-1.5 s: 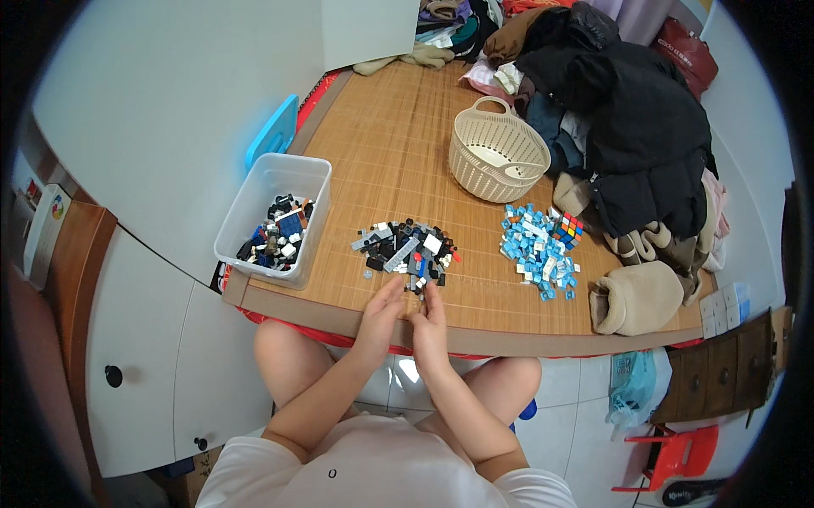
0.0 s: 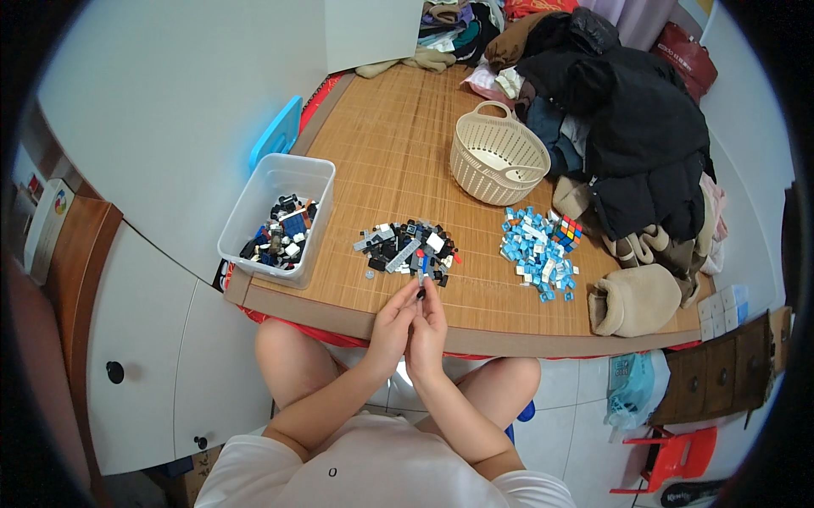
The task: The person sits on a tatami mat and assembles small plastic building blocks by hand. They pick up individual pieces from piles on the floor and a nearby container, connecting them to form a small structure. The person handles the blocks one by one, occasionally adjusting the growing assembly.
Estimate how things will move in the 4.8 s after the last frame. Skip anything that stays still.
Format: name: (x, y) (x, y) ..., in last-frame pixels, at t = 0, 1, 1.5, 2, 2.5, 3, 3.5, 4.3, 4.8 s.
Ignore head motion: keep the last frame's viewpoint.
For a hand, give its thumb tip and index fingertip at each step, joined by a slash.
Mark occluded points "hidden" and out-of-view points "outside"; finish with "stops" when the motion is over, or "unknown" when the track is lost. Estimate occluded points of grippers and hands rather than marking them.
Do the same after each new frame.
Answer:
handful of grey and black bricks: (421, 291) (290, 222) hidden hidden hidden hidden hidden hidden hidden
left hand: (414, 305)/(417, 282) (288, 261)/(286, 223) (257, 256)/(251, 224) (329, 277)/(328, 241) (405, 300)/(405, 279) (418, 294)/(416, 273) (418, 295)/(418, 275) stops
right hand: (414, 312)/(426, 280) (296, 265)/(297, 213) (277, 261)/(277, 213) (351, 275)/(359, 235) (450, 306)/(466, 280) (431, 301)/(448, 274) (427, 303)/(444, 276) (425, 304)/(437, 279) (421, 305)/(431, 275)

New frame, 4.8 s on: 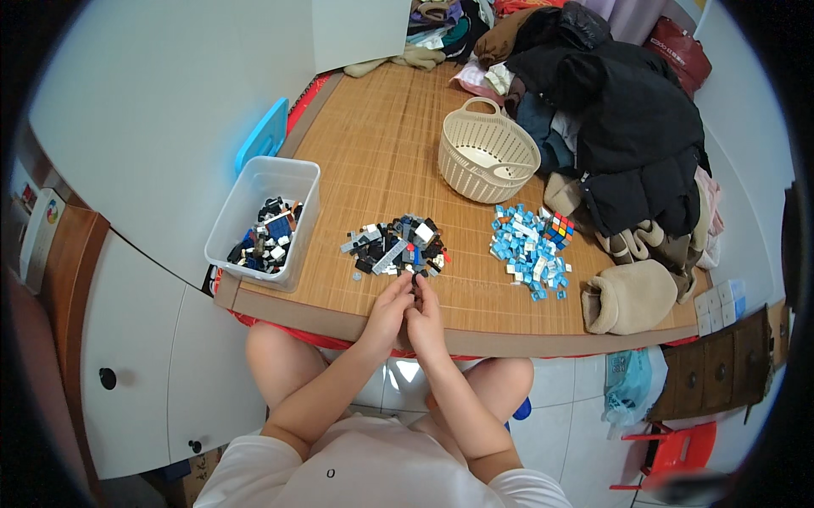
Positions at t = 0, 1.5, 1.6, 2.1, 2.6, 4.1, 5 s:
handful of black and grey bricks: (415, 283) (411, 283) (411, 283) (368, 261) (262, 245) hidden hidden
handful of black and white bricks: hidden hidden hidden hidden hidden (435, 265) (413, 286)
left hand: (409, 297)/(410, 275) (404, 291)/(407, 275) (402, 291)/(406, 275) (358, 285)/(361, 258) (251, 268)/(254, 236) (401, 298)/(401, 277) (404, 302)/(404, 280)
right hand: (409, 306)/(419, 276) (410, 298)/(416, 274) (409, 300)/(416, 274) (374, 292)/(379, 257) (277, 268)/(274, 230) (443, 276)/(445, 252) (422, 300)/(422, 275)

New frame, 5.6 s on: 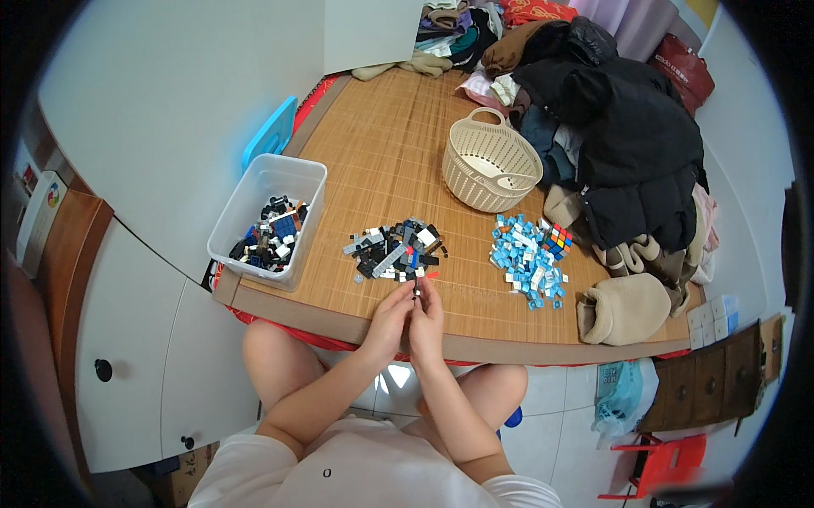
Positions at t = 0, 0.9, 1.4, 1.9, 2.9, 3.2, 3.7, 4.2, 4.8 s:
handful of black and white bricks: (417, 292) (401, 281) (291, 243) hidden hidden hidden hidden hidden hidden
handful of white and dark bricks: hidden hidden hidden hidden (402, 276) (407, 277) (415, 285) stops
left hand: (412, 302)/(415, 283) (393, 304)/(397, 280) (288, 276)/(289, 241) (239, 263)/(241, 231) (393, 293)/(394, 267) (399, 291)/(406, 263) (406, 297)/(412, 274) (411, 299)/(417, 277) (412, 300)/(415, 282)
right hand: (414, 304)/(421, 277) (401, 304)/(409, 272) (299, 268)/(298, 230) (270, 260)/(267, 216) (423, 311)/(435, 287) (415, 310)/(428, 284) (409, 307)/(423, 280) stops

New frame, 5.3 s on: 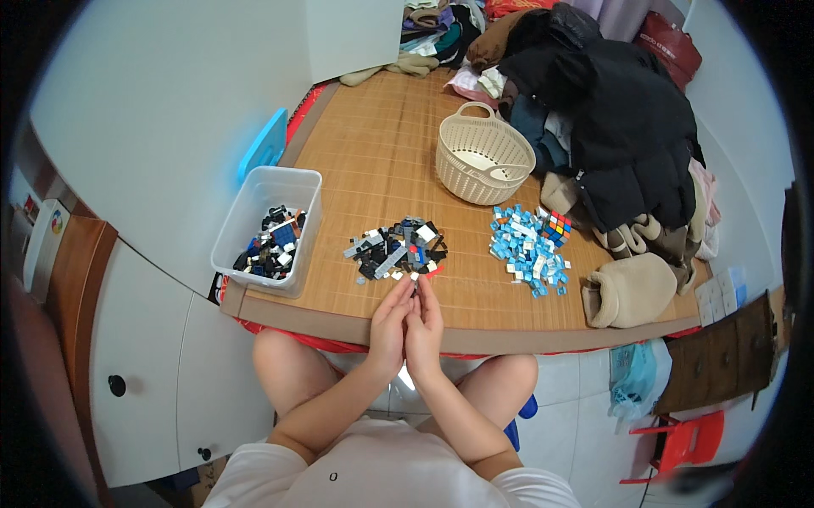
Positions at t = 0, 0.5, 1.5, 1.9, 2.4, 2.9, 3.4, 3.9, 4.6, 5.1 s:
handful of white and dark bricks: (415, 281) (345, 259) hidden hidden hidden hidden hidden hidden hidden hidden
long red brick with small bricks: (434, 273) (434, 273) (434, 273) (434, 273) (434, 273) (426, 282) (418, 290) (416, 295) hidden hidden
left hand: (407, 303)/(408, 279) (340, 296)/(339, 262) (268, 275)/(268, 246) (339, 286)/(339, 256) (366, 291)/(367, 276) (400, 288)/(400, 271) (395, 298)/(397, 280) (409, 301)/(411, 282) stops
right hand: (411, 310)/(422, 278) (351, 305)/(355, 257) (292, 280)/(289, 235) (369, 293)/(372, 257) (434, 290)/(448, 264) (413, 294)/(421, 265) (412, 311)/(423, 279) stops

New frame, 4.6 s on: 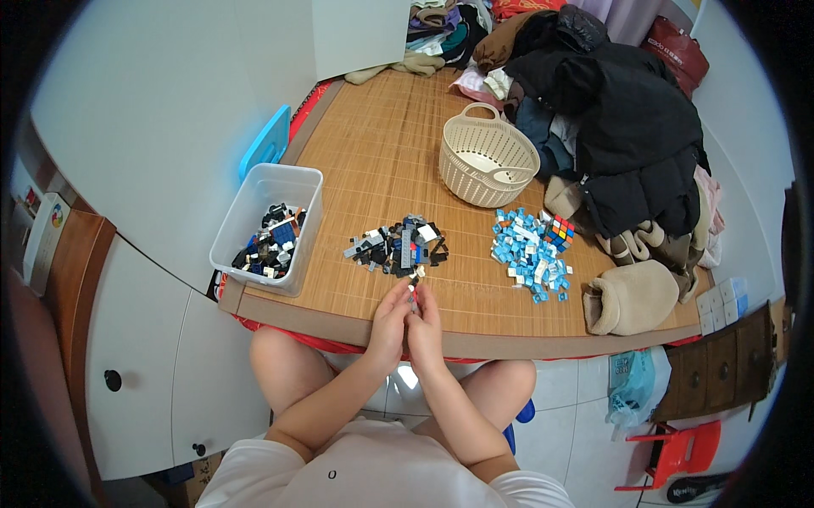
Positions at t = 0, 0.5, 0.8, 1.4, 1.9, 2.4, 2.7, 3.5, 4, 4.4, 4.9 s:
handful of white and grey bricks: (413, 296) (414, 299) (414, 300) (383, 285) (270, 254) hidden hidden hidden hidden hidden hidden
long red brick with small bricks: hidden hidden hidden hidden (391, 298) (391, 298) (391, 298) (412, 289) (410, 290) stops
left hand: (410, 303)/(410, 282) (408, 303)/(410, 284) (406, 304)/(409, 285) (372, 303)/(374, 274) (261, 277)/(260, 246) (240, 276)/(238, 249) (281, 285)/(284, 255) (415, 313)/(416, 292) (412, 312)/(410, 289) (405, 304)/(403, 283) (407, 302)/(406, 283)
right hand: (410, 313)/(422, 283) (408, 317)/(422, 287) (409, 319)/(421, 288) (381, 317)/(392, 275) (275, 283)/(278, 239) (272, 286)/(272, 237) (312, 287)/(317, 244) (427, 287)/(423, 264) (427, 299)/(420, 282) (417, 304)/(423, 274) (408, 310)/(415, 278)

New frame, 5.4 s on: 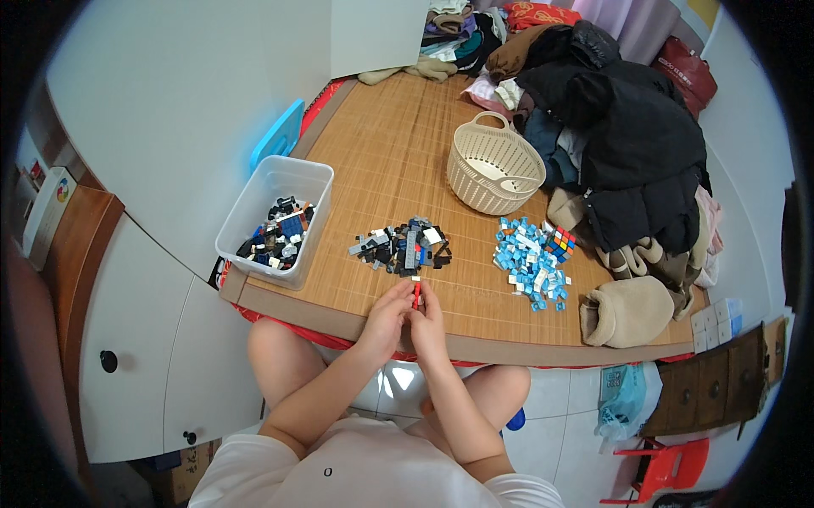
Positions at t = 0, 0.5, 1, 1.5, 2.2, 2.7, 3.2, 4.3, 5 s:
long red brick with small bricks: (417, 296) (417, 296) (420, 293) (387, 279) (284, 240) (255, 236) stops
left hand: (409, 301)/(408, 282) (413, 303)/(415, 284) (410, 305)/(413, 284) (370, 298)/(374, 269) (263, 265)/(262, 234) (274, 273)/(265, 237) (356, 277)/(353, 251) (401, 299)/(405, 279) (403, 295)/(408, 278)
right hand: (410, 309)/(422, 279) (415, 308)/(425, 281) (417, 308)/(427, 281) (387, 292)/(391, 263) (286, 258)/(282, 218) (309, 263)/(307, 226) (401, 292)/(410, 261) (408, 308)/(422, 278) (405, 302)/(420, 273)

